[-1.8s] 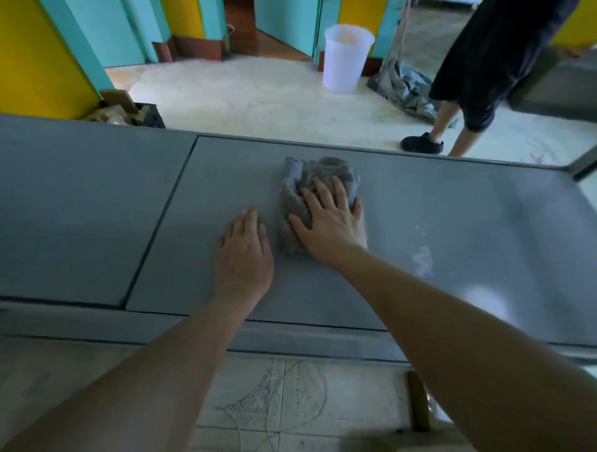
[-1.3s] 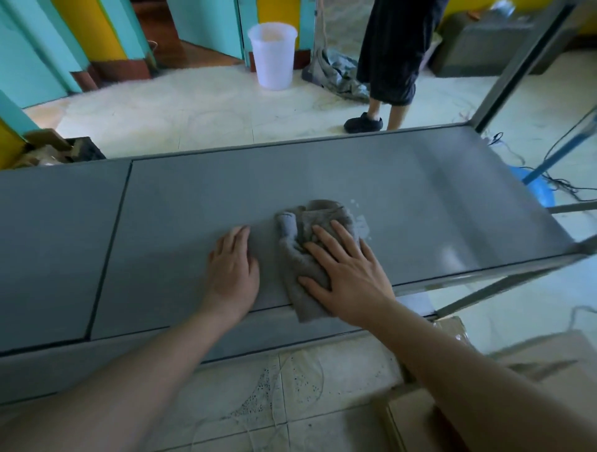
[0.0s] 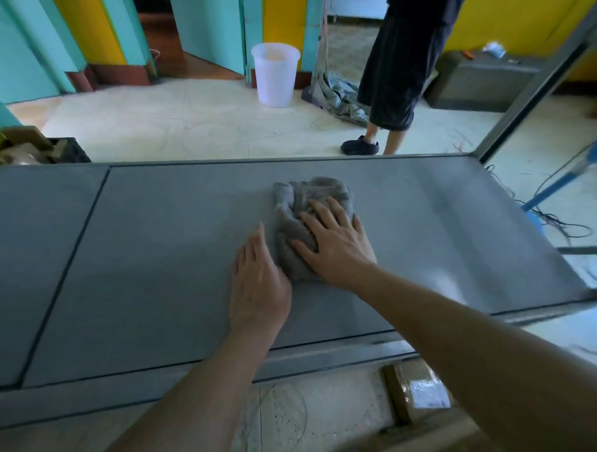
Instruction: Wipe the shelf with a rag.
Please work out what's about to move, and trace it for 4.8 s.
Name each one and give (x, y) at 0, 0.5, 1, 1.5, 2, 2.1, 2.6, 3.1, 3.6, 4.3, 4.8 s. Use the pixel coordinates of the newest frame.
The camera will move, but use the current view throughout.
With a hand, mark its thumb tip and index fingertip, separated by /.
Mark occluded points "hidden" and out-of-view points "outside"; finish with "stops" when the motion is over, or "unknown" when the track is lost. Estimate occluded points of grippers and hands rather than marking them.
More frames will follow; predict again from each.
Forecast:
gray rag: (311, 226) (393, 282) (361, 216) (346, 178) (406, 289) (430, 286) (427, 237) (397, 171) (448, 254) (473, 223) (431, 166)
left hand: (270, 266)/(256, 226) (303, 281)/(300, 248) (340, 246)/(324, 220) (338, 241)/(324, 214) (362, 271)/(351, 257) (387, 266)/(374, 252) (407, 252)/(386, 227) (403, 247)/(387, 219) (385, 256)/(390, 245) (444, 243)/(424, 219) (444, 235)/(426, 206)
right hand: (293, 238)/(300, 211) (387, 303)/(383, 265) (356, 232)/(351, 203) (332, 186)/(337, 165) (397, 315)/(387, 276) (425, 306)/(414, 268) (426, 247)/(416, 218) (385, 174)/(388, 160) (432, 264)/(430, 237) (468, 231)/(464, 209) (423, 167)/(421, 154)

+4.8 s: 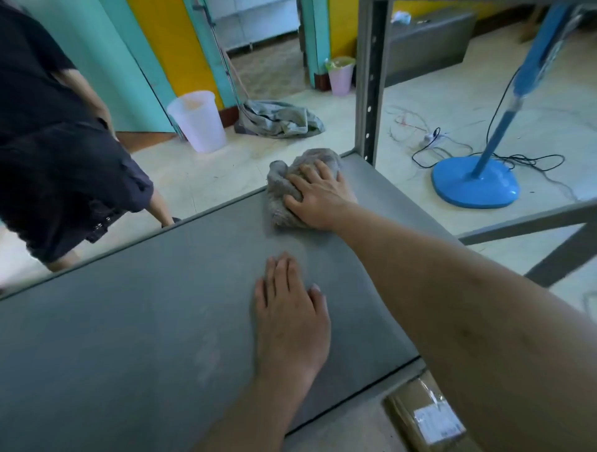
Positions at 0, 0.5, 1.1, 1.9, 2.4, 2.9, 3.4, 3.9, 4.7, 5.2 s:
gray rag: (300, 186) (341, 181) (443, 278) (469, 299) (367, 359) outside outside outside outside outside
left hand: (310, 278)/(286, 246) (311, 282)/(291, 251) (309, 289)/(291, 264) (485, 355)/(442, 265) (359, 395)/(338, 326) outside outside outside outside outside
right hand: (285, 194)/(288, 176) (325, 188)/(333, 171) (432, 300)/(431, 260) (504, 344)/(481, 264) (385, 424)/(368, 322) outside outside outside outside outside

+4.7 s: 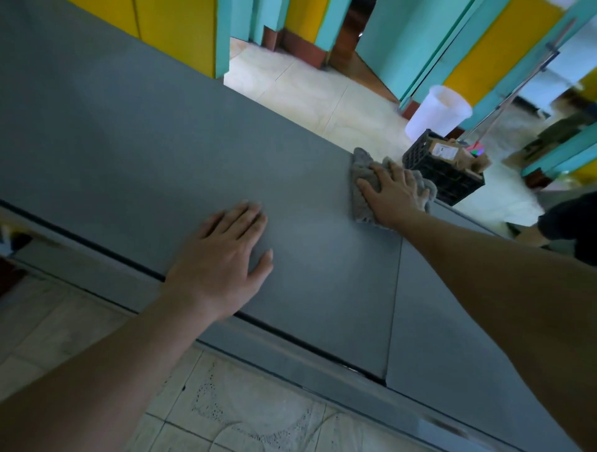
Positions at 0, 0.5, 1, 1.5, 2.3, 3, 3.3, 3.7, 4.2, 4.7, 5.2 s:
gray rag: (387, 189) (332, 193) (291, 288) (214, 250) (301, 148) (203, 249) (136, 213) (145, 186) (241, 116) (132, 193) (76, 163)
left hand: (271, 245)/(263, 206) (271, 247)/(263, 207) (188, 199)/(201, 181) (163, 183)/(174, 163) (151, 163)/(172, 147) (158, 168)/(169, 147) (120, 153)/(141, 123) (73, 125)/(93, 110) (73, 128)/(90, 118) (73, 130)/(89, 113) (52, 104)/(75, 89)
right hand: (360, 182)/(372, 167) (299, 195)/(306, 171) (241, 318)/(273, 248) (169, 270)/(213, 210) (283, 138)/(304, 120) (165, 272)/(197, 213) (83, 219)/(131, 167) (111, 200)/(148, 150) (216, 105)/(243, 90) (86, 201)/(136, 158) (25, 162)/(79, 119)

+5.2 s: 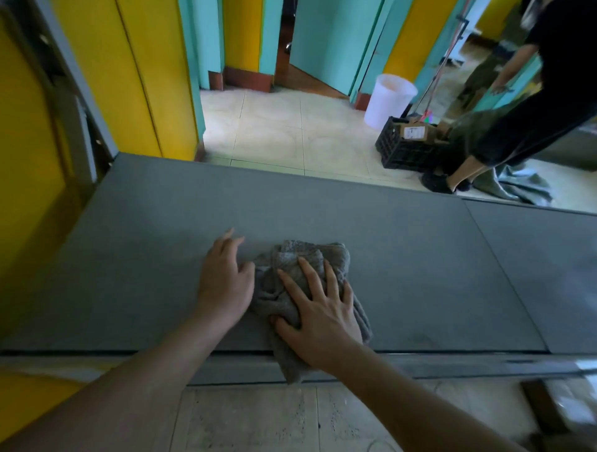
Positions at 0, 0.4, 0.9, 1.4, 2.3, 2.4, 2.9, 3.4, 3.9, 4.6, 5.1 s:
gray rag: (306, 300) (298, 264) (298, 195) (288, 311) (241, 243) (245, 222) (247, 192) (213, 313) (151, 259) (149, 173) (86, 329)
left hand: (242, 260)/(240, 238) (219, 261)/(210, 236) (216, 259)/(210, 234) (216, 262)/(210, 239) (153, 265)/(146, 237) (152, 264)/(147, 239) (146, 263)/(142, 236) (121, 270)/(115, 243) (66, 275)/(61, 255) (68, 273)/(60, 247) (8, 306)/(23, 271)
right hand: (273, 315)/(282, 265) (277, 275)/(280, 232) (281, 192)/(289, 169) (264, 336)/(266, 280) (218, 255)/(225, 216) (222, 229)/(230, 197) (226, 197)/(234, 172) (181, 341)/(185, 281) (130, 280)/(120, 233) (113, 178)/(124, 152) (28, 384)/(18, 313)

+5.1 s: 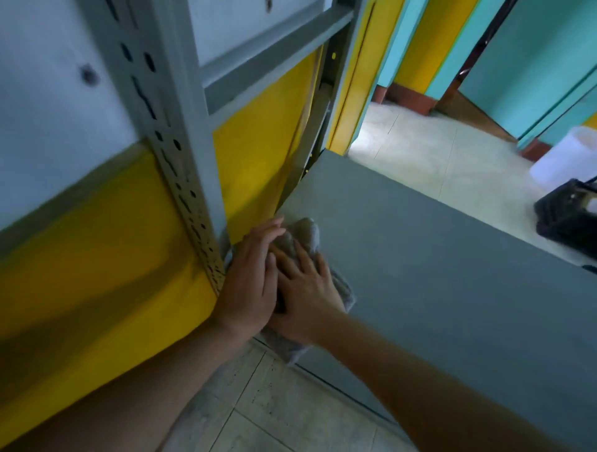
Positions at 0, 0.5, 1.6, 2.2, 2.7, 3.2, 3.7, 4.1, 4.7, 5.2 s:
gray rag: (294, 284) (280, 294) outside outside outside outside outside (506, 419) (505, 402) outside
left hand: (271, 248)/(284, 227) (283, 336)/(295, 260) outside outside outside (477, 436)/(475, 414) (480, 437)/(468, 411) (479, 436)/(470, 410) (476, 434)/(470, 410) (476, 437)/(462, 409)
right hand: (256, 306)/(258, 252) (269, 333)/(301, 264) outside outside outside outside/(510, 444) outside/(498, 437) (497, 420)/(496, 392) (493, 403)/(494, 380) outside

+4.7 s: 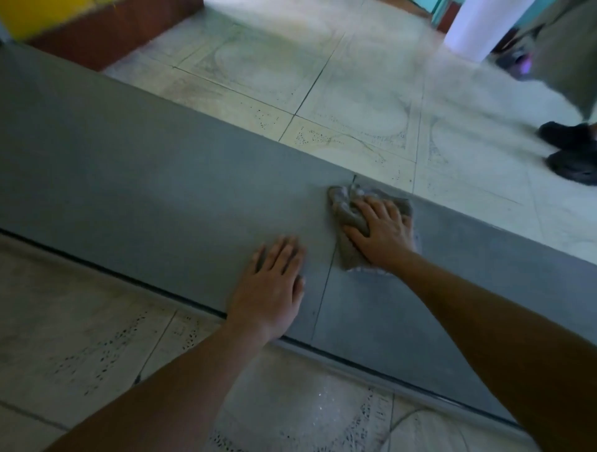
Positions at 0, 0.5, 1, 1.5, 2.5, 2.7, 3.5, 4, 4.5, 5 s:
gray rag: (368, 226) (369, 336) (445, 363) (425, 227) (437, 374) (439, 370) (528, 395) (490, 323) (473, 253) (507, 384)
left hand: (303, 273)/(301, 241) (303, 278)/(295, 248) (393, 296)/(385, 267) (395, 300)/(379, 268) (371, 304)/(370, 271) (374, 299)/(373, 268) (445, 315)/(434, 281) (450, 317)/(431, 283) (448, 309)/(435, 275) (427, 329)/(426, 282)
right hand: (346, 227)/(355, 202) (341, 351)/(345, 299) (415, 368)/(419, 316) (409, 215)/(420, 195) (410, 381)/(435, 327) (419, 375)/(436, 320) (500, 400)/(505, 341) (475, 316)/(481, 272) (462, 241)/(476, 216) (488, 396)/(489, 338)

